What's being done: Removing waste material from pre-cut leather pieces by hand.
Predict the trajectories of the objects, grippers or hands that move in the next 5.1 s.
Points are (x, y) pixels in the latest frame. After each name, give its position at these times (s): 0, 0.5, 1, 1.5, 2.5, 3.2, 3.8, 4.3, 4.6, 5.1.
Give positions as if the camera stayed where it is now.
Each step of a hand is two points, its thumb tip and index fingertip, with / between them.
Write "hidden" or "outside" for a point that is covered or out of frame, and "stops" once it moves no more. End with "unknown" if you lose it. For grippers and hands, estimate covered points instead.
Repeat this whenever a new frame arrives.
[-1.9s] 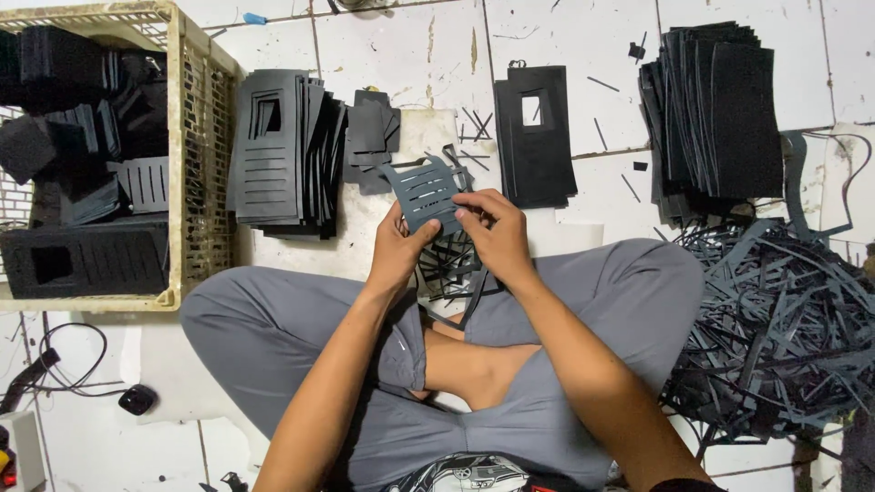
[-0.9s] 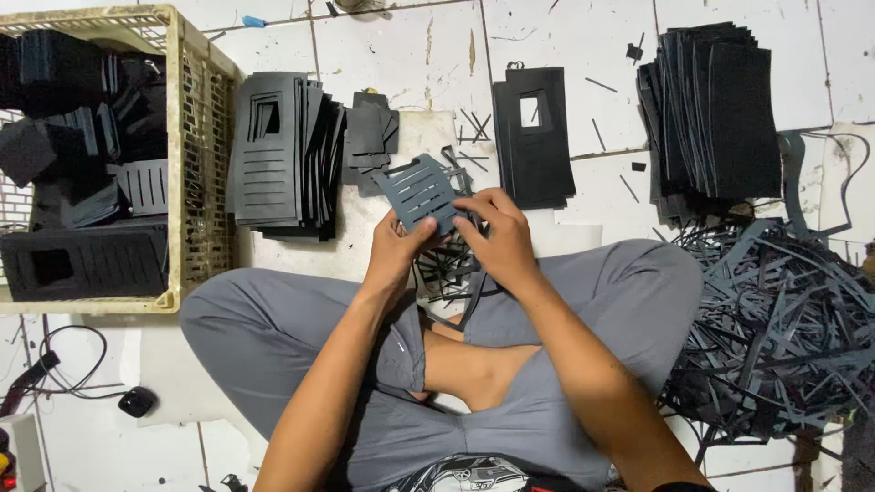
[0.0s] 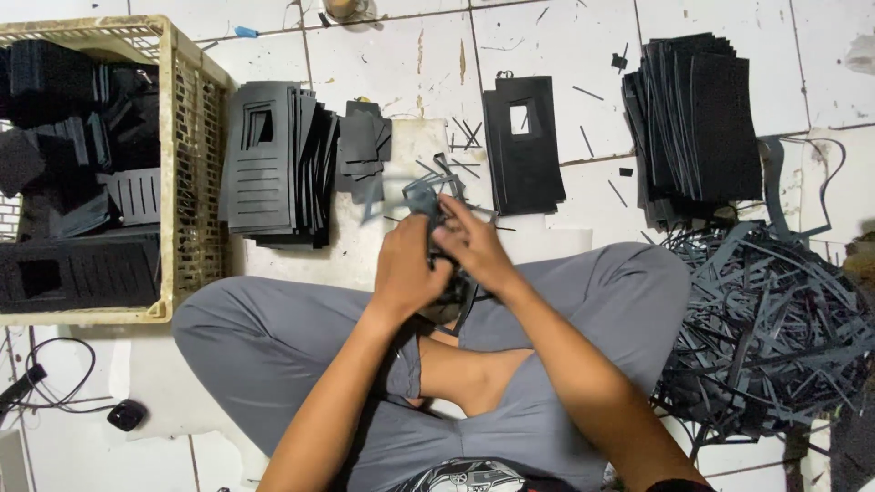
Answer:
black slotted leather panel with window: (422, 208) (441, 229) (387, 210) (257, 161) (263, 151) stops
black slotted leather panel with window: (528, 142) (528, 142) (528, 142) (528, 142) (531, 144) (461, 216) (433, 225) (441, 226) stops
left hand: (443, 258)/(434, 222) (409, 217)/(420, 214) (366, 226)/(355, 193) (242, 187)/(212, 151) (459, 210)/(471, 196) (421, 181)/(448, 196) (441, 228)/(442, 225) (435, 221)/(438, 219) (431, 210)/(429, 208) (446, 227)/(441, 226)
right hand: (434, 234)/(441, 198) (442, 247)/(436, 228) (427, 231)/(430, 190) (318, 190)/(318, 157) (538, 184)/(566, 166) (484, 216)/(489, 194) (453, 231)/(449, 226) stops

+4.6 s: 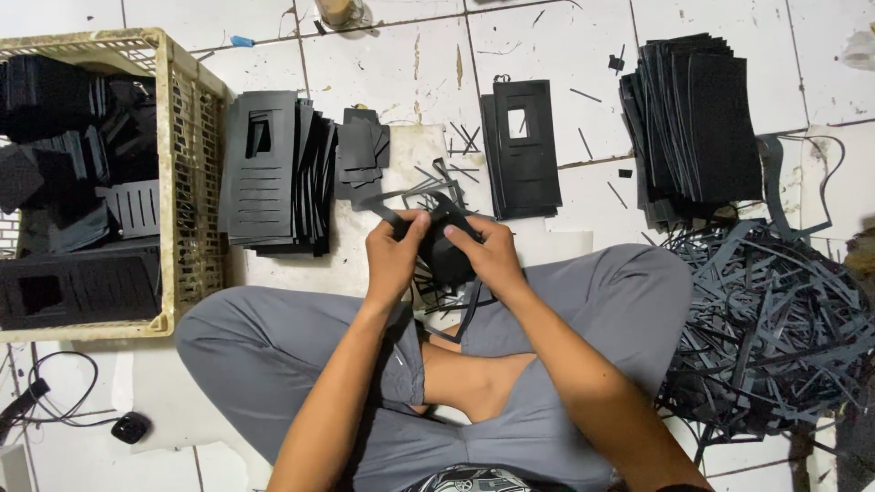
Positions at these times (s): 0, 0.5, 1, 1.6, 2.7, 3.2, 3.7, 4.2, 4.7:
black slotted leather panel with window: (440, 232) (442, 231) (441, 230) (437, 227) (434, 220) (433, 223) (429, 216) stops
left hand: (428, 217)/(427, 215) (443, 234)/(439, 233) (431, 221)/(427, 218) (446, 235)/(441, 234) (443, 228)/(437, 232) (428, 219)/(424, 222) (443, 227)/(435, 224) stops

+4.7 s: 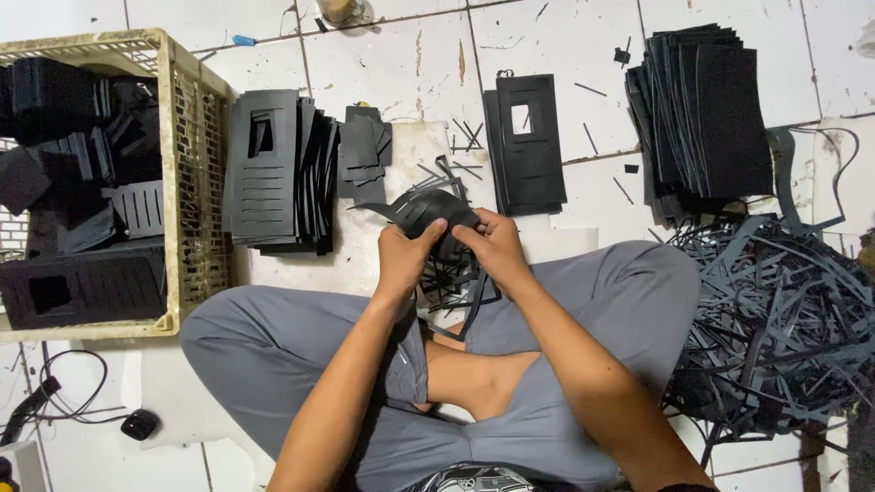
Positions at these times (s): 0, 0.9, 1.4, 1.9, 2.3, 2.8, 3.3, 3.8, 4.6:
black slotted leather panel with window: (429, 212) (409, 198) (424, 208) (433, 217) (429, 210) (429, 208) (430, 204) (424, 203) (433, 204)
left hand: (446, 226)/(438, 221) (417, 214)/(419, 219) (420, 208)/(424, 243) (407, 199)/(419, 205) (431, 218)/(421, 194) (433, 224)/(428, 197) (427, 218)/(432, 218) (437, 227)/(422, 202) (440, 221)/(436, 213)
right hand: (456, 229)/(452, 222) (461, 224)/(450, 222) (452, 224)/(443, 202) (455, 228)/(448, 230) (442, 216)/(445, 190) (447, 212)/(444, 199) (423, 257)/(428, 258) (452, 215)/(449, 201) (452, 222)/(449, 221)

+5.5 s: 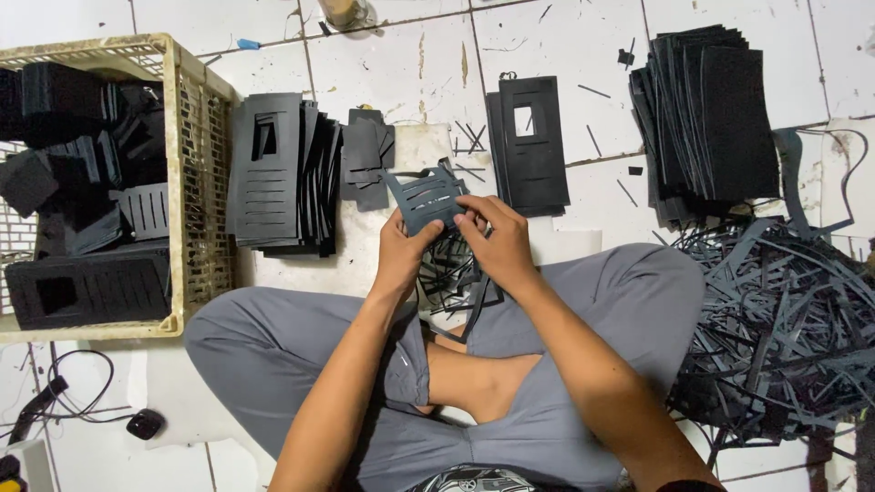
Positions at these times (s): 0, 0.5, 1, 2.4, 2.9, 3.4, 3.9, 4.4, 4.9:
black slotted leather panel with window: (429, 201) (433, 202) (435, 202) (432, 198) (414, 197) (428, 203) (422, 201) (449, 221) (450, 224)
left hand: (446, 225)/(434, 206) (448, 227)/(435, 202) (441, 220)/(435, 206) (446, 229)/(433, 202) (429, 219)/(420, 203) (446, 235)/(434, 208) (440, 232)/(431, 210) (415, 216)/(433, 218) (418, 215)/(446, 206)
right hand: (458, 218)/(456, 203) (457, 215)/(454, 212) (433, 294)/(440, 294) (457, 214)/(455, 215) (466, 249)/(464, 254) (461, 218)/(458, 213) (462, 272)/(466, 276) (469, 213)/(466, 203) (465, 216)/(455, 198)

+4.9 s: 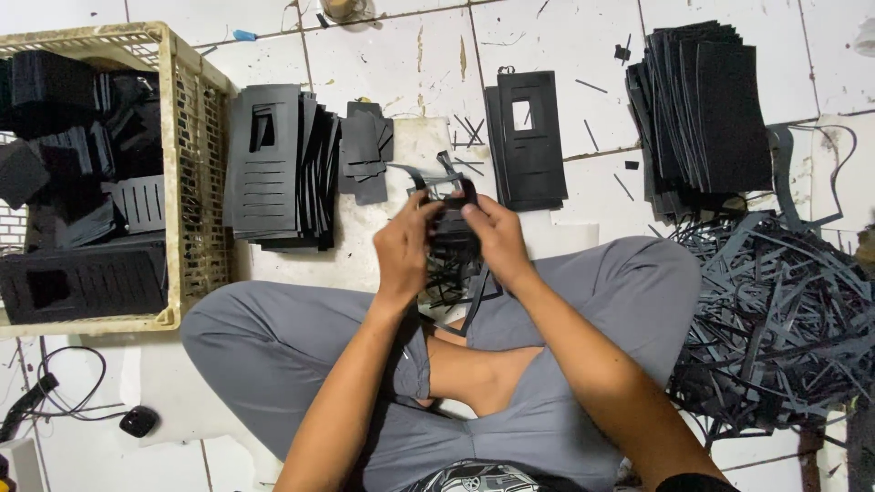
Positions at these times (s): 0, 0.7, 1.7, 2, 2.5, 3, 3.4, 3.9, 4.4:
black slotted leather panel with window: (448, 219) (397, 230) (283, 171) (271, 156) stops
black slotted leather panel with window: (532, 137) (532, 137) (532, 137) (532, 137) (532, 137) (538, 137) (501, 168) (442, 236) (412, 223)
left hand: (417, 209)/(444, 200) (363, 219)/(362, 199) (265, 190)/(258, 174) (286, 186)/(289, 171) (481, 203)/(492, 193) (470, 186)/(484, 179) (441, 159)/(471, 179) (440, 227)/(436, 215) (397, 190)/(391, 192)
right hand: (463, 211)/(453, 193) (434, 216)/(431, 197) (328, 186)/(333, 162) (446, 235)/(441, 220) (534, 186)/(560, 169) (547, 159)/(553, 162) (527, 181)/(532, 171) (459, 242)/(472, 248) (464, 239)/(472, 249)

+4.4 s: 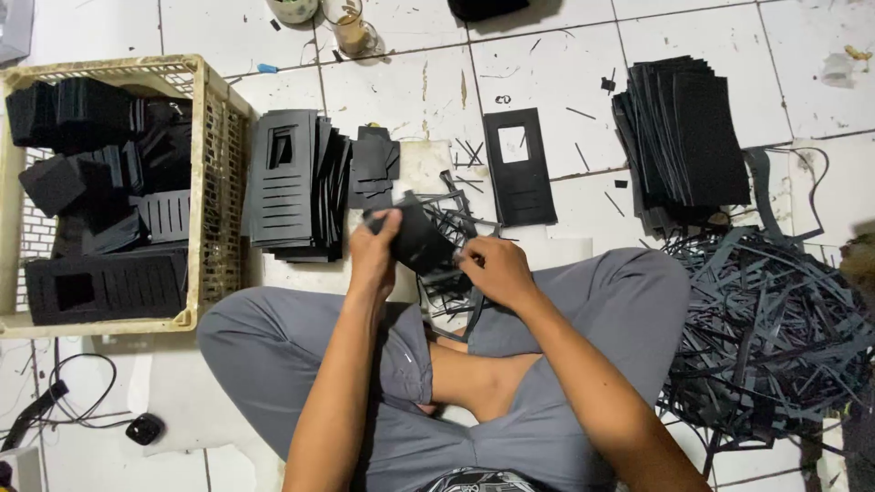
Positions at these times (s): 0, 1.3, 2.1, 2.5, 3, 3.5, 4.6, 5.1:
black slotted leather panel with window: (414, 238) (456, 266) (474, 244) (481, 233) (469, 230) (417, 205) (458, 238) (454, 230)
left hand: (401, 208)/(395, 211) (410, 209)/(415, 226) (409, 208)/(408, 188) (458, 219)/(427, 179) (460, 244)/(454, 258) (400, 209)/(408, 228) (448, 230)/(448, 236) (455, 230)/(455, 222)
right hand: (463, 253)/(470, 263) (462, 233)/(465, 254) (496, 210)/(489, 226) (510, 194)/(498, 210) (520, 186)/(482, 196) (435, 254)/(451, 279) (464, 229)/(460, 224) (469, 234)/(468, 242)

